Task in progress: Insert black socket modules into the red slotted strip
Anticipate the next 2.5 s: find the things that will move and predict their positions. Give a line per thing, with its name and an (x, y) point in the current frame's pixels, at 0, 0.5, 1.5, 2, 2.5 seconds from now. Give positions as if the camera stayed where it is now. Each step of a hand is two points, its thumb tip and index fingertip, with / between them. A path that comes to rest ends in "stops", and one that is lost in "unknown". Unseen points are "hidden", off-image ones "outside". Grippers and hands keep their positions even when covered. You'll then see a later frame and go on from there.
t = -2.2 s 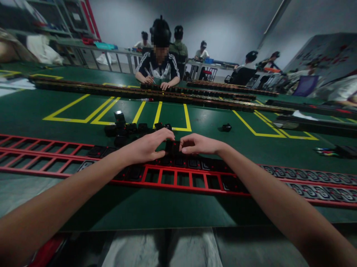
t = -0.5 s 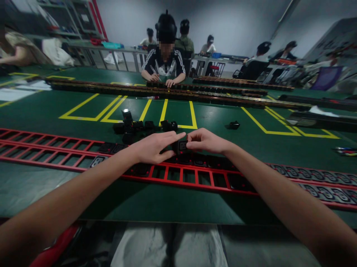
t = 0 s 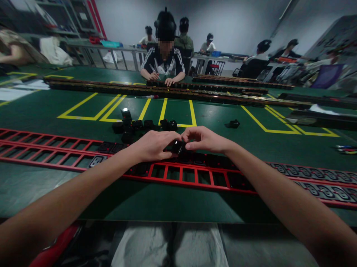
black socket module: (178, 147) (192, 164) (189, 173) stops
left hand: (175, 153)/(179, 142) (171, 146)/(176, 138) (171, 145)/(174, 143) (171, 143)/(174, 142) (160, 135)/(162, 126)
right hand: (185, 148)/(186, 143) (193, 164)/(193, 158) (190, 169)/(197, 165) (190, 169)/(197, 166) (193, 168)/(190, 171)

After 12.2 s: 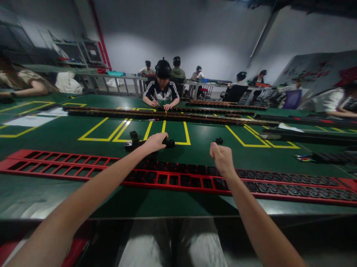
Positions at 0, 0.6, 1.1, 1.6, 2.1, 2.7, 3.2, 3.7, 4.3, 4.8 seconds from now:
black socket module: (166, 142) (193, 170) (206, 179) (197, 181) stops
left hand: (166, 146)/(169, 140) (183, 180)/(187, 169) (184, 190)/(187, 179) (182, 192)/(188, 181) (183, 193)/(190, 184) (183, 195)/(190, 187) stops
right hand: (213, 142)/(215, 158) (197, 177)/(196, 167) (207, 183)/(203, 175) (203, 186)/(198, 179) (202, 187)/(196, 181) (200, 187)/(195, 181) (200, 187)/(194, 181) (200, 187)/(194, 182) (201, 187)/(195, 184) (200, 190)/(192, 185)

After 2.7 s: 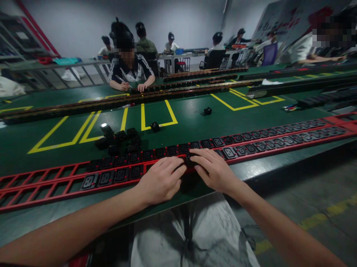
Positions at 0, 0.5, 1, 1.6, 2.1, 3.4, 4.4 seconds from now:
right hand: (197, 165)/(190, 161) (196, 165)/(189, 161) (197, 166)/(189, 163) (198, 166)/(191, 164) (198, 169)/(187, 167) (196, 168)/(188, 167) (188, 149)/(185, 152)

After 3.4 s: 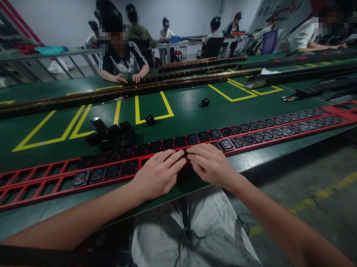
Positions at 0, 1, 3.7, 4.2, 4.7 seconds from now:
black socket module: (150, 119) (150, 119) hidden (199, 248) (209, 201)
right hand: (193, 160)/(185, 160) (184, 141)/(182, 144) unknown

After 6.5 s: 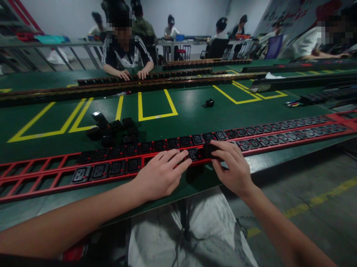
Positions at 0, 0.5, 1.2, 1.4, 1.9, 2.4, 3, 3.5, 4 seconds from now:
left hand: (180, 174)/(190, 160) (180, 174)/(190, 160) (180, 174)/(190, 161) (180, 174)/(190, 160) (180, 174)/(190, 160) (181, 175)/(190, 160) (131, 136)/(135, 129) (134, 137)/(138, 132) (132, 136)/(135, 130)
right hand: (215, 157)/(209, 155) (214, 157)/(205, 153) (213, 158)/(205, 155) (212, 158)/(205, 155) (214, 160)/(203, 154) stops

